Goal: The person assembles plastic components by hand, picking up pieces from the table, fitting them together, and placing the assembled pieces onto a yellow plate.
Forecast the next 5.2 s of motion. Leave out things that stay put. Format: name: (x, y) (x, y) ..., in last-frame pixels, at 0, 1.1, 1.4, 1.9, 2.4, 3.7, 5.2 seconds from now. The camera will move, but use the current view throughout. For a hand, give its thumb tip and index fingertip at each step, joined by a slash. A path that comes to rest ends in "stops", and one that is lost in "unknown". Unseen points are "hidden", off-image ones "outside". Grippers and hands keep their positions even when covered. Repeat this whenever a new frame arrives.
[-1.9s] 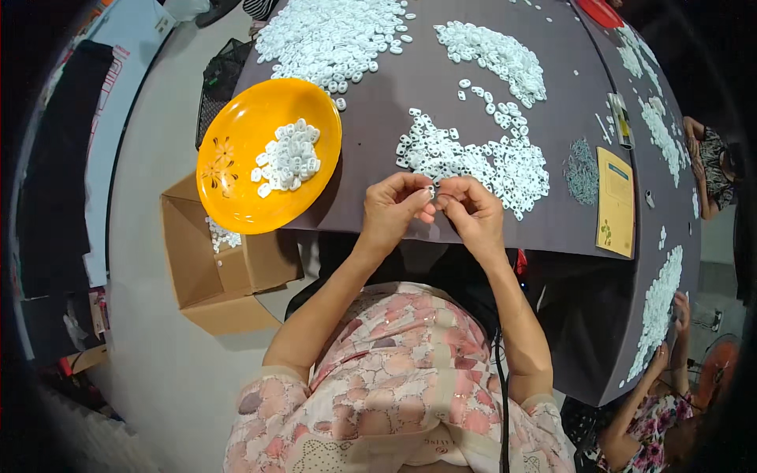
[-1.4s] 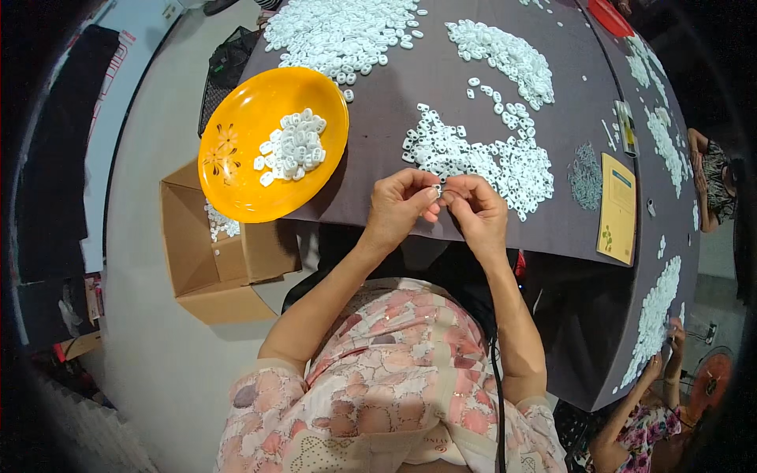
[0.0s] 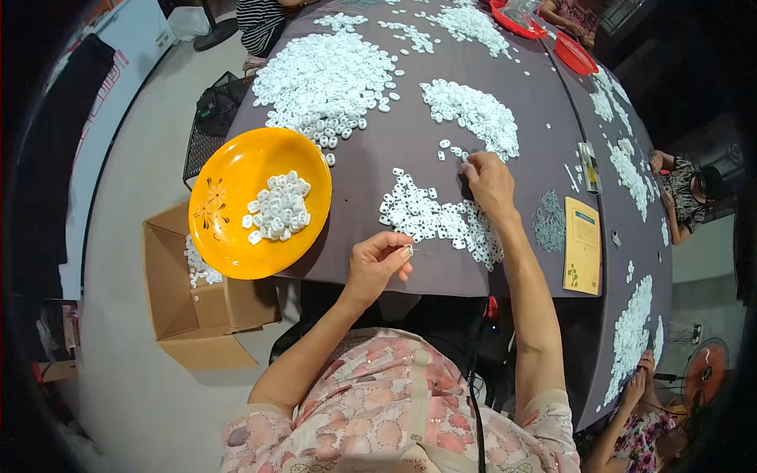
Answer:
white plastic oval piece: (409, 248) (408, 244) (408, 244) (408, 244) (408, 244) (410, 247) (432, 257)
left hand: (407, 250)/(412, 243) (406, 248)/(408, 238) (406, 246)/(407, 237) (407, 246)/(408, 238) (406, 246)/(407, 238) (408, 248)/(410, 242) (427, 257)/(433, 252)
right hand: (470, 164)/(474, 163) (432, 255)/(433, 245) (431, 247)/(428, 239) (427, 246)/(423, 236) (424, 246)/(422, 236) (423, 249)/(420, 238) (446, 264)/(442, 257)

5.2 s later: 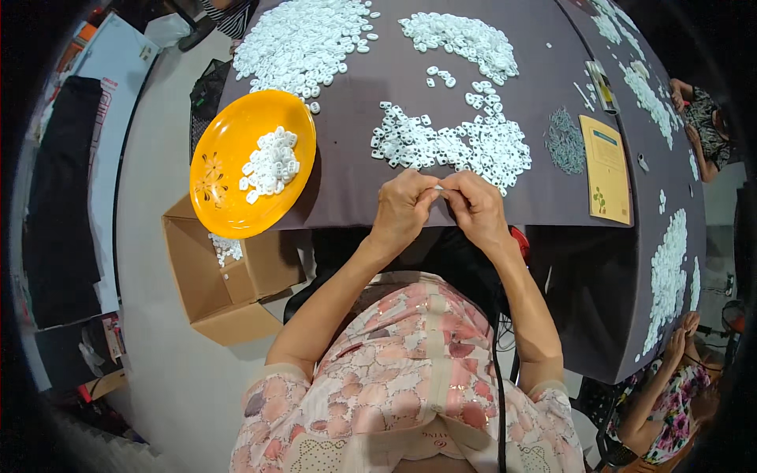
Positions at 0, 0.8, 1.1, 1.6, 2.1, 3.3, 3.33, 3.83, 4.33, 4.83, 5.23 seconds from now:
white plastic oval piece: (436, 188) (439, 191) hidden hidden hidden (350, 165) (333, 160) (259, 160) hidden hidden hidden
white plastic piece with holes: (439, 188) (440, 191) hidden hidden hidden (351, 165) (334, 161) (259, 160) hidden hidden hidden
white plastic oval piece: (431, 82) (431, 82) (431, 82) (431, 82) (431, 82) (431, 82) (431, 82) (431, 82) (431, 82) (440, 120) (447, 157)
small metal spring pin: hidden hidden hidden hidden hidden hidden hidden hidden hidden (524, 149) (470, 168)
left hand: (432, 189)/(438, 182) (435, 194)/(439, 188) (428, 191)/(436, 187) (434, 198)/(436, 198) (431, 193)/(441, 190) (352, 171)/(353, 176) (330, 164)/(333, 168) (272, 165)/(268, 167) (419, 94)/(421, 90) (426, 88)/(423, 88) (444, 153)/(445, 152)
right hand: (453, 193)/(447, 185) (453, 197)/(447, 189) (448, 192)/(440, 184) (452, 193)/(449, 188) (448, 193)/(443, 188) (536, 154)/(534, 152) (544, 148)/(543, 147) (548, 134)/(547, 133) (533, 149)/(534, 150) (527, 155)/(530, 155) (482, 172)/(481, 167)

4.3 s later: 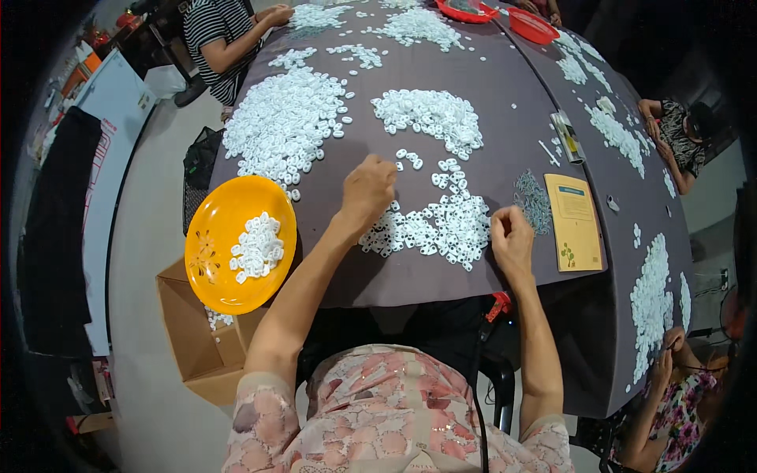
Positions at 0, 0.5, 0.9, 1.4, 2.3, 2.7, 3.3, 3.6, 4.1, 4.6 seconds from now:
white plastic oval piece: (399, 166) (407, 204) (415, 239) (415, 258) (406, 268) (404, 268) (406, 266) (392, 273) stops
small metal spring pin: hidden (490, 219) (436, 248) (420, 256) (409, 267) (406, 268) (399, 270) (395, 270) (396, 269) (395, 263)
left hand: (389, 177)/(392, 173) (397, 169)/(394, 169) (412, 235)/(413, 234) (409, 260)/(414, 254) (403, 267)/(406, 270) (402, 268)/(406, 270) (401, 268)/(405, 268) (388, 272)/(390, 274) (390, 271)/(393, 272) (387, 265)/(390, 265)
right hand: (499, 218)/(500, 219) (493, 224)/(496, 224) (447, 250)/(445, 247) (425, 256)/(425, 256) (416, 263)/(415, 267) (414, 267)/(412, 271) (414, 266)/(409, 264) (438, 230)/(430, 225) (436, 177)/(441, 173) (414, 258)/(409, 244)

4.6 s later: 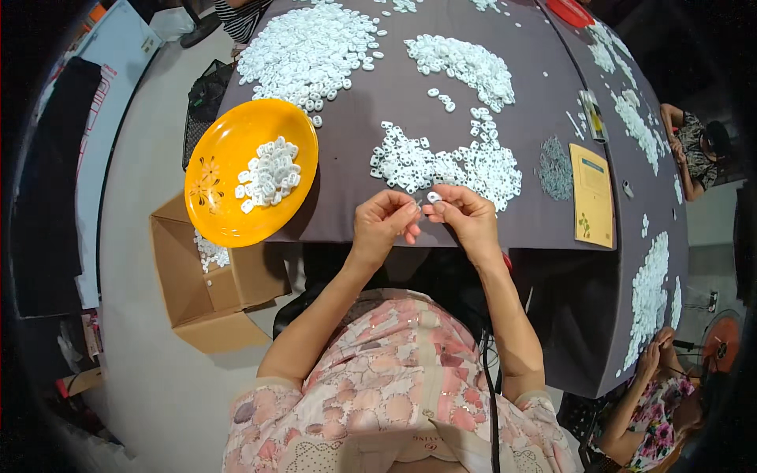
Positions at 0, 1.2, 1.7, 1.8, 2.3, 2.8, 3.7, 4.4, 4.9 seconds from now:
white plastic piece with holes: (434, 197) (425, 217) (426, 218) (427, 217) (426, 219) (428, 214) (415, 214) (418, 211) (420, 209)
right hand: (438, 201)/(434, 187) (430, 213)/(422, 207) (431, 210)/(420, 206) (433, 208)/(422, 205) (433, 215)/(423, 207) (435, 215)/(433, 210) (445, 210)/(442, 202) (429, 201)/(427, 199) (427, 206)/(419, 208)

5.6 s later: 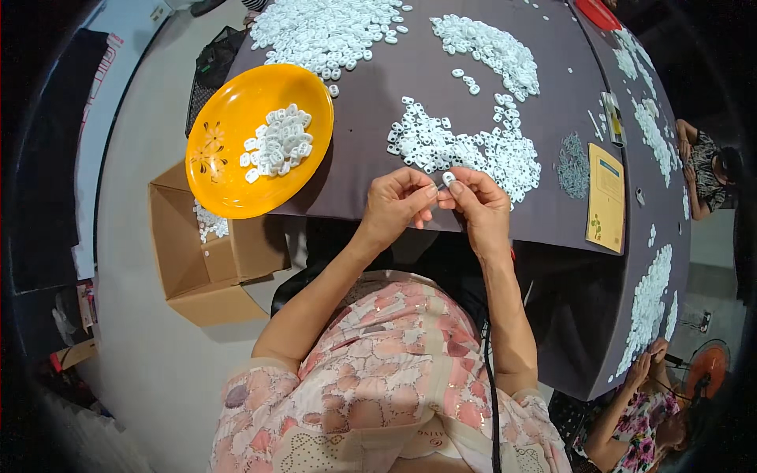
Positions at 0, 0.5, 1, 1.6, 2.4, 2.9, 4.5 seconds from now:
white plastic piece with holes: (448, 179) (445, 183) (440, 185) (436, 183) (447, 194) (446, 192) hidden
right hand: (454, 185)/(451, 172) (453, 188)/(450, 174) (448, 189)/(445, 177) (441, 192)/(438, 177) (458, 200)/(452, 189) (460, 200)/(451, 187) (458, 206)/(453, 197)

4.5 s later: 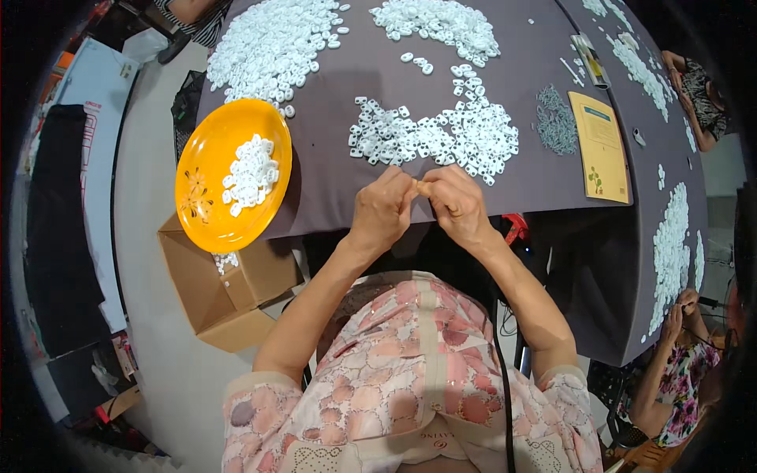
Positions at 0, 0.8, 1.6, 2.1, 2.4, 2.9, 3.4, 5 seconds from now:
small metal spring pin: hidden hidden hidden hidden hidden hidden (535, 136) (517, 137)
left hand: (410, 189)/(408, 187) (409, 188)/(405, 189) (262, 169)/(263, 173) (266, 168)/(264, 171) (258, 169)/(258, 171) (258, 167)/(258, 168) (504, 153)/(505, 144) (512, 127)/(510, 132)
right hand: (435, 194)/(426, 186) (421, 197)/(416, 178) (533, 131)/(533, 128) (539, 132)/(536, 129) (535, 134)/(532, 127) (539, 133)/(536, 125) (537, 138)/(538, 128) (524, 141)/(522, 130)

